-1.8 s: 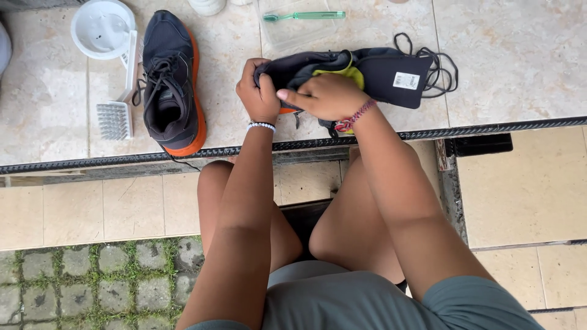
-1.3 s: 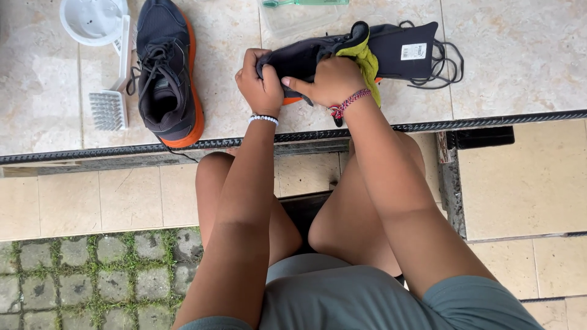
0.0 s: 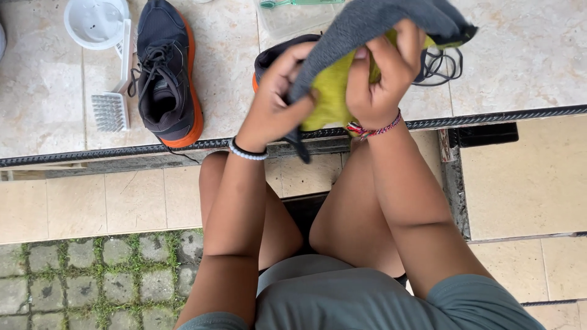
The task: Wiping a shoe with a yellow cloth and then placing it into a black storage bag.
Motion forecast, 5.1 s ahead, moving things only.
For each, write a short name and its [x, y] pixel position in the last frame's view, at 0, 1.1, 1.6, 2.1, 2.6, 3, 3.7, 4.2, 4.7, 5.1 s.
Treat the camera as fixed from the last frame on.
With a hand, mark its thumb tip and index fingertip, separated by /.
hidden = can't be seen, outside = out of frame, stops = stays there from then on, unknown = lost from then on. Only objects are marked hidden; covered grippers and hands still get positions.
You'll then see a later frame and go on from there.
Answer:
yellow and gray cloth: [353, 60] [317, 61] [314, 54] [315, 67] [312, 56] [318, 51] [315, 60] [315, 69] [309, 49] [316, 46]
unlaced navy sneaker with orange sole: [280, 60] [335, 75] [338, 74] [328, 72] [326, 72] [328, 66] [326, 74] [326, 83] [330, 69] [330, 68]
left hand: [315, 93]/[323, 48] [321, 102]/[322, 78] [338, 102]/[334, 75] [309, 79]/[299, 76] [337, 77]/[316, 92] [308, 105]/[303, 86] [311, 97]/[293, 95] [315, 107]/[297, 97] [319, 100]/[313, 76] [320, 98]/[312, 77]
right hand: [361, 49]/[356, 55] [345, 52]/[346, 40] [338, 51]/[342, 43] [337, 58]/[342, 44] [336, 41]/[344, 26] [321, 92]/[323, 67] [317, 97]/[331, 94] [323, 71]/[346, 89] [321, 80]/[327, 82] [318, 77]/[327, 84]

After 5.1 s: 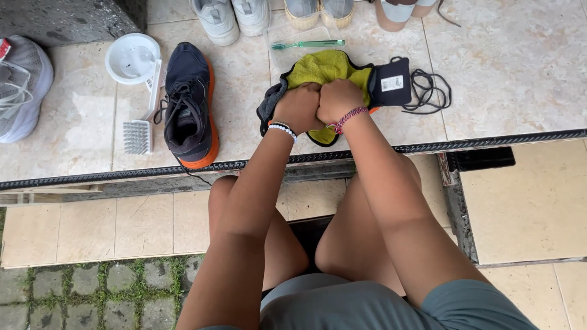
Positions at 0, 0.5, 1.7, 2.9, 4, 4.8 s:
yellow and gray cloth: [321, 78] [324, 84] [301, 85] [298, 84] [310, 92] [313, 109]
left hand: [326, 122]/[318, 104] [324, 128]/[313, 115] [327, 129]/[313, 120] [324, 129]/[316, 117] [326, 127]/[315, 117] [298, 96]/[296, 92]
right hand: [324, 104]/[331, 110] [325, 100]/[330, 106] [275, 84]/[303, 111] [275, 80]/[289, 101] [317, 86]/[334, 101] [319, 99]/[314, 98]

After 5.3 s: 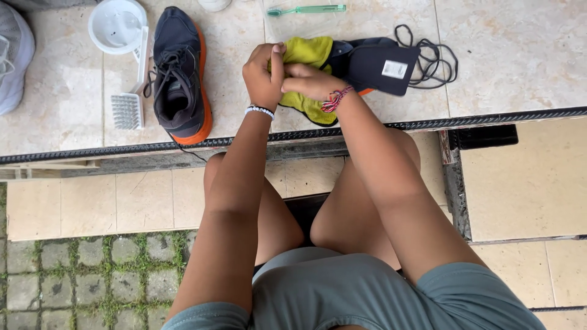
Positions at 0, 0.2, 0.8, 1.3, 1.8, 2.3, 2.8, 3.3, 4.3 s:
yellow and gray cloth: [305, 66] [302, 62] [301, 71] [292, 62] [298, 82] [301, 73] [297, 83] [305, 72] [301, 74]
left hand: [276, 50]/[286, 53] [275, 48]/[281, 60] stops
right hand: [282, 87]/[275, 86] [279, 88]/[292, 85] [303, 66]/[322, 85] [286, 73]/[301, 83] [283, 75]/[279, 83] [312, 67]/[329, 90] [276, 76]/[281, 89] [324, 66]/[342, 87] [318, 67]/[336, 84]

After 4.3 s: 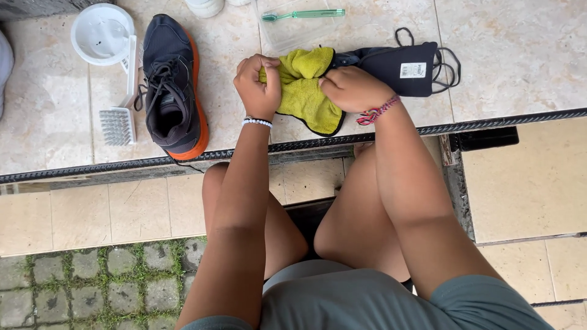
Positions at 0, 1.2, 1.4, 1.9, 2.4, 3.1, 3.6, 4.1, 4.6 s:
yellow and gray cloth: [301, 90] [297, 92] [297, 88] [301, 83] [294, 78] [293, 88] [292, 75] [290, 76] [293, 71]
unlaced navy sneaker with orange sole: [332, 75] [333, 76] [335, 74] [340, 74] [335, 76] [320, 70] [331, 77] [328, 76] [325, 77]
left hand: [267, 67]/[277, 71] [269, 68]/[278, 66] [267, 66]/[277, 63] [269, 65]/[281, 65] [267, 61]/[278, 62] [270, 66]/[271, 72] [325, 87]/[300, 70] [320, 68]/[322, 66] [283, 66]/[288, 64]
right hand: [319, 82]/[338, 99] [304, 84]/[290, 92] [284, 83]/[299, 93] [307, 74]/[327, 99] [293, 83]/[298, 90] [307, 79]/[288, 73] [376, 63]/[378, 49] [349, 38]/[335, 46] [326, 57]/[323, 59]

